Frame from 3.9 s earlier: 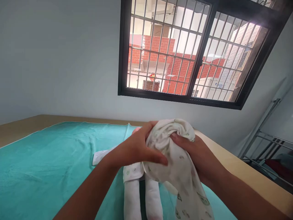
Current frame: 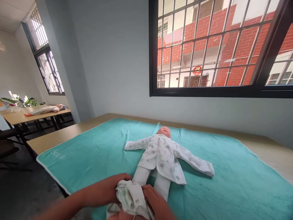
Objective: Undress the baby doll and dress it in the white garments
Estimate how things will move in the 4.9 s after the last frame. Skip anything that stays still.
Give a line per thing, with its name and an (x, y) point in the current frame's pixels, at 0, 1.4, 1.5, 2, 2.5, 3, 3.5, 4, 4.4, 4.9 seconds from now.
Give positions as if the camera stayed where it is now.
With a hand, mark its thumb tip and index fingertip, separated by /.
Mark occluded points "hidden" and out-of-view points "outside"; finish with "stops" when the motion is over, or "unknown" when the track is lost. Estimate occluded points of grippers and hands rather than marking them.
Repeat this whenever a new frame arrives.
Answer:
white printed baby pants: (132, 200) (157, 209) (155, 213) (159, 187) (158, 182) (151, 196) (150, 204) (146, 202) (149, 199) (150, 202)
left hand: (127, 200)/(135, 185) (122, 204)/(145, 182) (129, 216)/(148, 183) (154, 183)/(150, 179) (153, 180)/(151, 175) (156, 177)/(156, 177) (159, 200)/(164, 182) (161, 185)/(163, 182) (156, 178)/(161, 174) (157, 200)/(164, 180)

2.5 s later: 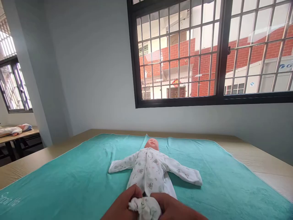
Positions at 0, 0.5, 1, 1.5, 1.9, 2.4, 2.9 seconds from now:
white printed baby pants: (146, 209) outside outside outside outside outside outside
left hand: (140, 208)/(138, 201) (144, 204)/(143, 203) outside/(152, 207) (149, 212)/(152, 207) (143, 204)/(149, 197) outside/(153, 204) outside/(149, 201)

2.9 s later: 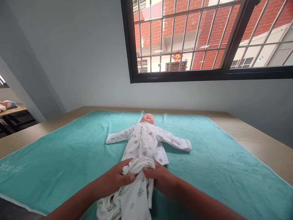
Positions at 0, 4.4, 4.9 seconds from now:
white printed baby pants: (134, 193) (123, 204) (117, 191)
left hand: (136, 181)/(144, 164) (119, 210)/(130, 199) (129, 164)/(130, 163)
right hand: (142, 173)/(133, 170) (147, 207)/(145, 197) (153, 187)/(151, 180)

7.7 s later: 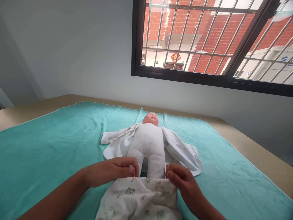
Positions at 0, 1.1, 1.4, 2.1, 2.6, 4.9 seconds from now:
white printed baby pants: (140, 200) (142, 196) (147, 180) (146, 160) (148, 152) (149, 165)
baby doll: (148, 144) (148, 144) (148, 144) (150, 137) (150, 132) (151, 138)
left hand: (136, 173)/(136, 178) (129, 164)/(131, 158) (130, 156)/(137, 143) (137, 136)/(139, 132) (138, 127)/(142, 127) (136, 135)/(138, 133)
right hand: (163, 175)/(171, 185) (168, 168)/(167, 168) (169, 151)/(168, 149) (162, 140)/(161, 134) (164, 128)/(160, 128) (167, 139)/(166, 140)

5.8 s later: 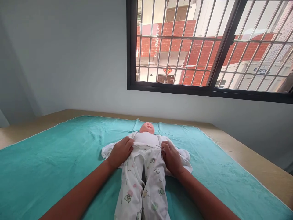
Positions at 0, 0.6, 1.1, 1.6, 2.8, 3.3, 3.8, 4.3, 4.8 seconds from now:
white printed baby pants: (143, 177) (144, 177) (143, 175) (143, 171) (144, 170) (145, 169) (144, 171) (144, 172) (145, 174)
left hand: (131, 146)/(134, 146) (140, 148)/(137, 147) (137, 137)/(135, 138) (140, 135)/(139, 137) (133, 149)/(134, 149) (136, 150)/(134, 149) (136, 150)/(134, 146) (135, 151)/(133, 148) (133, 149)/(132, 149)
right hand: (163, 151)/(161, 150) (156, 150)/(159, 150) (159, 144)/(161, 148) (159, 144)/(162, 148) (162, 157)/(160, 154) (160, 151)/(161, 153) (160, 150)/(162, 152) (160, 152)/(161, 152) (163, 149)/(167, 151)

